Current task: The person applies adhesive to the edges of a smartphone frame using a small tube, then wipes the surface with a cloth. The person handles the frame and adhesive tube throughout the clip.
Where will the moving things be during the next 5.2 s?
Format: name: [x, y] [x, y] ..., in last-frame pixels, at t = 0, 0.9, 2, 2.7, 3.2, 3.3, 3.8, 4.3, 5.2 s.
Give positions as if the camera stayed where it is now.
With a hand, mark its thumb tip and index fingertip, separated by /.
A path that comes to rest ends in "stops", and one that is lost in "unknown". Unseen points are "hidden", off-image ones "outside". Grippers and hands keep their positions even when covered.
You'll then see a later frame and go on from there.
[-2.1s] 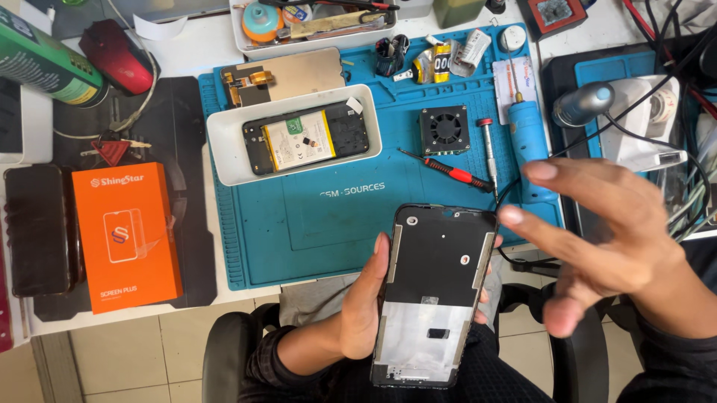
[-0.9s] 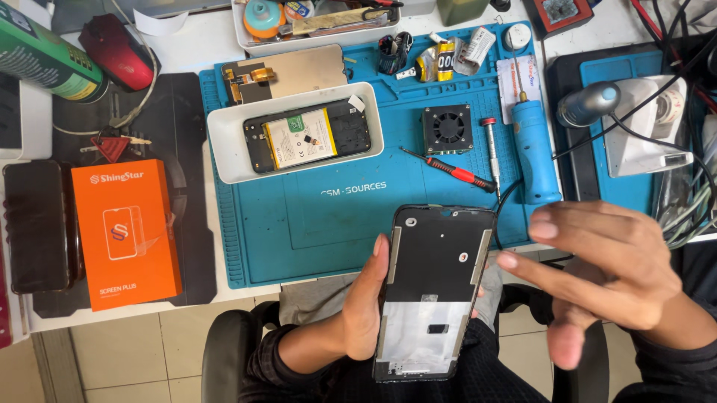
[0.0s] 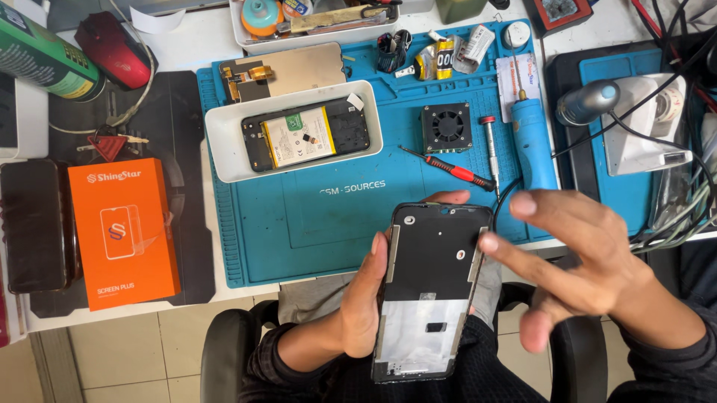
black and silver smartphone frame: [430, 293] [427, 281] [418, 278] [419, 277] [419, 279] [420, 279] [422, 278] [417, 272] [408, 264]
left hand: [374, 221]/[460, 200] [369, 215]/[453, 189] [357, 212]/[440, 182] [365, 209]/[446, 182] [364, 213]/[441, 186] [364, 213]/[442, 184] [365, 210]/[444, 181] [360, 203]/[440, 176] [347, 201]/[425, 170]
right hand: [525, 361]/[492, 239] [548, 360]/[493, 234] [519, 347]/[477, 234] [549, 402]/[488, 264] outside/[507, 270] [533, 372]/[523, 244] [533, 393]/[620, 316] outside/[603, 327] [493, 370]/[523, 284]

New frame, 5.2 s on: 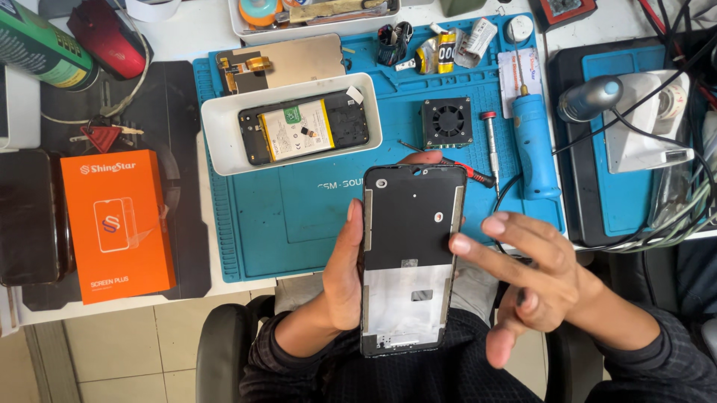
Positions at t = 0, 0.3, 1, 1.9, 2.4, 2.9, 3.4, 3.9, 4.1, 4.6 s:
black and silver smartphone frame: [410, 260] [406, 248] [403, 245] [398, 242] [401, 239] [390, 229] [379, 219] [382, 217] [368, 211] [375, 211]
left hand: [349, 195]/[428, 164] [341, 180]/[421, 150] [342, 176]/[418, 143] [330, 180]/[401, 143] [333, 174]/[411, 134] [320, 163]/[397, 130] [307, 160]/[383, 118] [307, 158]/[377, 104] [292, 155]/[368, 102] [299, 169]/[373, 109]
right hand: [493, 367]/[529, 282] outside/[572, 345] [521, 392]/[568, 318] [487, 368]/[493, 273] [484, 360]/[496, 273] outside/[562, 327] outside/[491, 324] [473, 374]/[486, 284] outside/[520, 324] [470, 371]/[491, 286]

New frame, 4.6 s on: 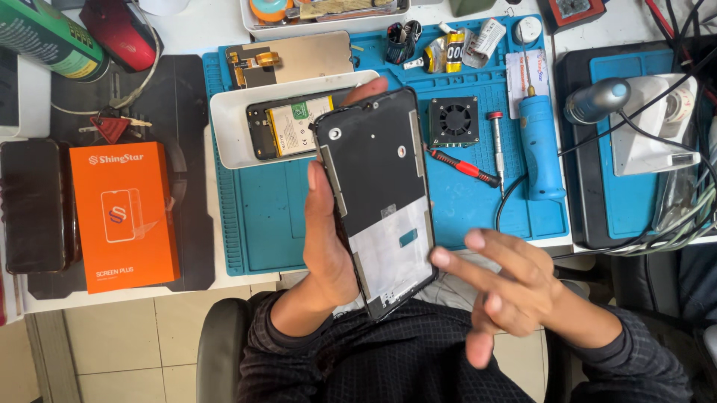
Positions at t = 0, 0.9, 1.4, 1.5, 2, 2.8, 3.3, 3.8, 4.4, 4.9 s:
black and silver smartphone frame: [379, 204] [394, 218] [392, 216] [391, 212] [386, 210] [381, 203] [375, 194] [383, 203] [373, 194] [379, 199]
left hand: [304, 160]/[378, 103] [323, 170]/[401, 120] [327, 165]/[400, 121] [325, 162]/[397, 114] [315, 163]/[386, 115] [305, 148]/[367, 98] [301, 147]/[361, 93] [311, 148]/[380, 98] [302, 129]/[374, 88] [301, 133]/[372, 91]
right hand: [471, 368]/[494, 281] [508, 341]/[549, 249] [489, 359]/[504, 267] [502, 381]/[517, 290] [500, 368]/[523, 275] [481, 340]/[502, 245] [479, 327]/[509, 240] [508, 350]/[544, 274] [498, 399]/[551, 338] [472, 367]/[524, 296]

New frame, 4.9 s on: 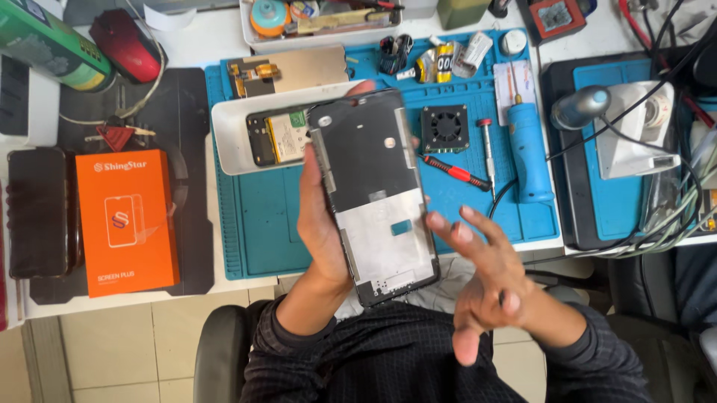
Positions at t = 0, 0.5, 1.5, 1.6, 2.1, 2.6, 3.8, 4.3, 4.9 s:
black and silver smartphone frame: [374, 198] [348, 190] [326, 204] [329, 204] [336, 215] [337, 211] [335, 202] [340, 191] [330, 198]
left hand: [298, 134]/[366, 94] [250, 180]/[297, 97] [226, 230]/[246, 141] [231, 230]/[254, 142] [236, 243]/[253, 155] [232, 243]/[251, 154] [236, 223]/[259, 138] [243, 214]/[265, 130] [233, 226]/[253, 139]
right hand: [468, 364]/[515, 290] [499, 353]/[582, 305] [614, 267]/[549, 155] [520, 346]/[609, 233] [454, 339]/[536, 270] [458, 389]/[514, 310] [454, 360]/[490, 287] [452, 358]/[483, 284] [461, 331]/[496, 257]

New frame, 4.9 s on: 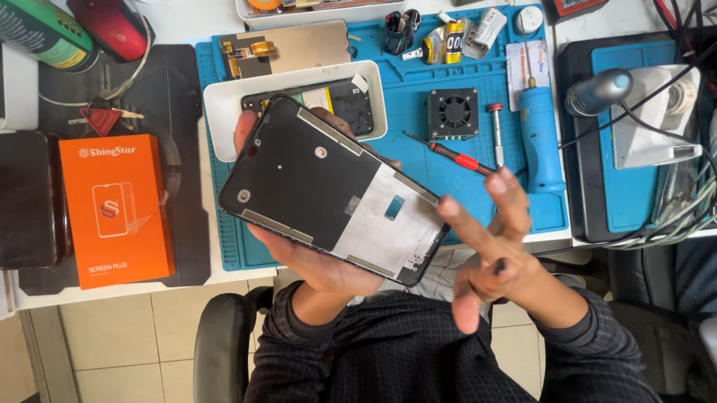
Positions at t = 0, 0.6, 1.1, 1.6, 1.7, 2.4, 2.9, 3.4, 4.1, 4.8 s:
black and silver smartphone frame: [336, 193] [336, 212] [318, 237] [312, 237] [311, 234] [318, 227] [338, 220] [326, 213] [345, 278] [331, 288]
left hand: [236, 222]/[257, 129] [227, 266]/[230, 158] [203, 297]/[199, 198] [194, 273]/[238, 190] [196, 274]/[225, 191] [192, 280]/[206, 173] [217, 241]/[237, 155] [199, 247]/[248, 147] [258, 367]/[258, 252] [280, 395]/[201, 346]
right hand: [467, 332]/[510, 259] [503, 375]/[598, 334] [526, 390]/[594, 344] [463, 392]/[522, 352] [493, 396]/[553, 360] [519, 362]/[594, 337] [524, 330]/[608, 322] [482, 356]/[521, 334] [485, 362]/[540, 302] [521, 376]/[590, 312]

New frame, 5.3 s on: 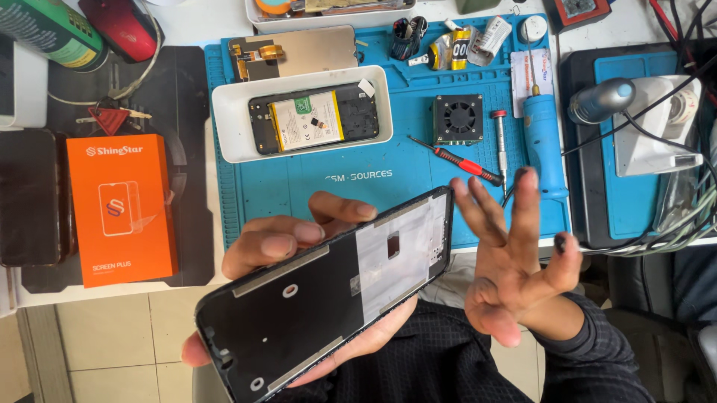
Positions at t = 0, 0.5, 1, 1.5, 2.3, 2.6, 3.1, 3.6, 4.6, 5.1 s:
black and silver smartphone frame: [335, 290] [342, 281] [334, 280] [244, 232] [311, 166] [327, 179] [342, 179] [356, 187] [369, 214] [355, 198]
left hand: [280, 396]/[207, 348] [287, 380]/[221, 325] [275, 385]/[206, 321] [153, 321]/[131, 208] [212, 181]/[243, 102] [226, 199]/[256, 114] [252, 229]/[245, 127] [301, 265]/[284, 139] [421, 266]/[354, 186] [300, 203]/[336, 151]
right hand: [521, 338]/[576, 240] [525, 358]/[575, 252] [504, 391]/[536, 309] outside/[557, 339] [515, 228]/[503, 225] [473, 190]/[465, 173] [490, 168]/[478, 152] [491, 182]/[481, 180] [513, 155]/[503, 149] [467, 180]/[463, 178]

